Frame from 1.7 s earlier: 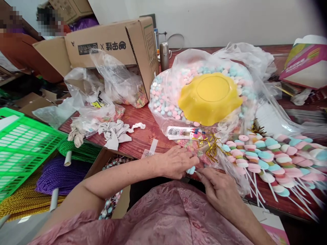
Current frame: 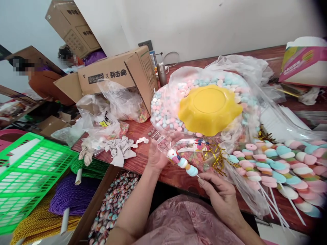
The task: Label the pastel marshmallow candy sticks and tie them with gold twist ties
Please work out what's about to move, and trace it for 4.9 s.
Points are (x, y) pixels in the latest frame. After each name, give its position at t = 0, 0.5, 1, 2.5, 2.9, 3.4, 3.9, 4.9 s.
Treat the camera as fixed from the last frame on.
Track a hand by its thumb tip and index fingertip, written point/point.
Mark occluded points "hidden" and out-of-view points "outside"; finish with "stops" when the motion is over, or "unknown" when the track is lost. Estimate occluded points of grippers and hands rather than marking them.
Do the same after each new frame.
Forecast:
pastel marshmallow candy stick: (186, 166) (180, 165) (179, 161) (175, 168) (174, 166) (177, 164) (176, 167) (192, 162)
clear printed candy wrapper: (162, 143) (161, 140) (155, 146) (153, 152) (152, 153) (153, 154) (153, 155) (161, 162)
small round pale pink marshmallow: (172, 154) (169, 152) (164, 152) (164, 158) (162, 160) (165, 157) (164, 159) (158, 159)
left hand: (156, 140)/(172, 134) (167, 134)/(169, 146) (157, 142)/(162, 150) (150, 141)/(154, 150) (148, 142)/(154, 153) (150, 145)/(158, 153) (153, 146)/(160, 154) (168, 166)/(171, 165)
right hand: (201, 179)/(198, 179) (199, 181)/(191, 175) (194, 174)/(192, 176) (197, 179)/(187, 175) (192, 177)/(186, 173) (197, 178)/(192, 173) (197, 178)/(191, 175) (206, 175)/(205, 180)

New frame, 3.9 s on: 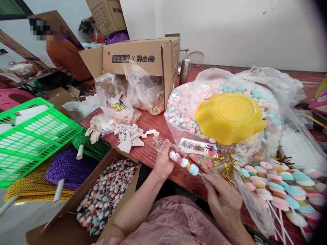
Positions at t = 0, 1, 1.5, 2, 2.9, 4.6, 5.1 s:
pastel marshmallow candy stick: (188, 165) (203, 165) hidden hidden (209, 168) (222, 181) (237, 174)
clear printed candy wrapper: (165, 148) (171, 157) (165, 154) (165, 154) (174, 160) (150, 151) (172, 162)
small round pale pink marshmallow: (173, 155) (166, 153) (163, 152) (163, 152) hidden hidden hidden
left hand: (169, 139)/(173, 149) (180, 162)/(182, 162) (153, 138)/(152, 134) (131, 138)/(130, 139) (174, 160)/(174, 164) (150, 154)/(151, 155) (167, 162)/(170, 163)
right hand: (208, 181)/(202, 176) (218, 180)/(213, 184) unknown

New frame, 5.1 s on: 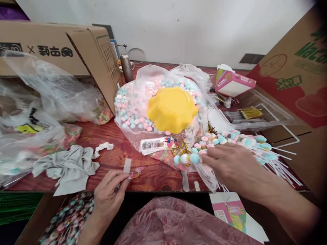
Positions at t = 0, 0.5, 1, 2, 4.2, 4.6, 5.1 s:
pastel marshmallow candy stick: (188, 159) (213, 135) (214, 136) (211, 133) (186, 173) (178, 169) (180, 175)
clear printed candy wrapper: (134, 174) (153, 173) (153, 170) (152, 170) (155, 167) (155, 169) (158, 176)
left hand: (127, 177)/(131, 178) (145, 175)/(149, 175) (146, 173)/(149, 173) (146, 172)/(149, 172) (148, 172)/(152, 170) (146, 174)/(150, 173) (150, 177)/(153, 177)
right hand: (215, 160)/(209, 164) (232, 127)/(229, 134) (235, 132)/(232, 136) (231, 129)/(231, 133) (207, 170)/(204, 177) (195, 180)/(191, 178) (199, 178)/(192, 178)

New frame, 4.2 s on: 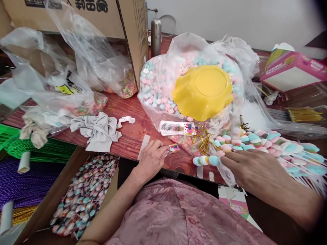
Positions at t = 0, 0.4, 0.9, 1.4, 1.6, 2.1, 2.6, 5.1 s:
pastel marshmallow candy stick: (207, 161) (199, 155) (199, 161) (200, 168) (201, 168) (201, 167) (201, 168) hidden
clear printed candy wrapper: (173, 148) (174, 149) (176, 156) (180, 165) (179, 164) (180, 167) (179, 163) (169, 159)
left hand: (166, 151)/(169, 150) (165, 152)/(169, 152) (168, 155)/(171, 155) (169, 160)/(175, 162) (167, 160)/(174, 163) (167, 163)/(174, 168) (172, 159)/(174, 163) (166, 170)/(168, 159)
right hand: (236, 163)/(229, 169) (216, 169)/(213, 167) (221, 169)/(213, 167) (227, 168)/(217, 170) (231, 171)/(218, 171) (227, 171)/(217, 169) (228, 174)/(218, 174) unknown

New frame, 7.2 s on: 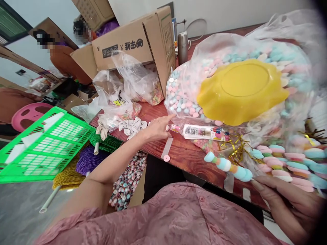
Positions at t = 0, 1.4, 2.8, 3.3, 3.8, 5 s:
pastel marshmallow candy stick: (229, 167) (229, 167) (228, 169) (225, 166) hidden (212, 143)
clear printed candy wrapper: (175, 127) (179, 123) (179, 123) (179, 123) (207, 133) (211, 159)
left hand: (173, 138)/(178, 117) (176, 104)/(197, 88) (162, 116)/(174, 101) (178, 109)/(201, 87) (212, 148)/(213, 126) (207, 166)/(211, 150)

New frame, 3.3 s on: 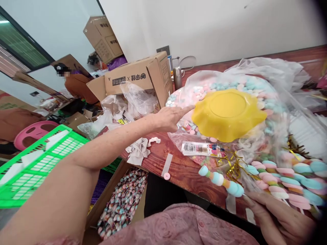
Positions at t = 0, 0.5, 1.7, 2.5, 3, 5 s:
pastel marshmallow candy stick: (222, 182) hidden (207, 159) (245, 180) (249, 183) (222, 190)
clear printed candy wrapper: (177, 139) (203, 149) (210, 176) (208, 173) (212, 175) (207, 185)
left hand: (175, 128)/(193, 110) (207, 163)/(207, 143) (206, 182)/(207, 165) (206, 179)/(200, 176) (204, 179)/(198, 175) (217, 198)/(209, 188)

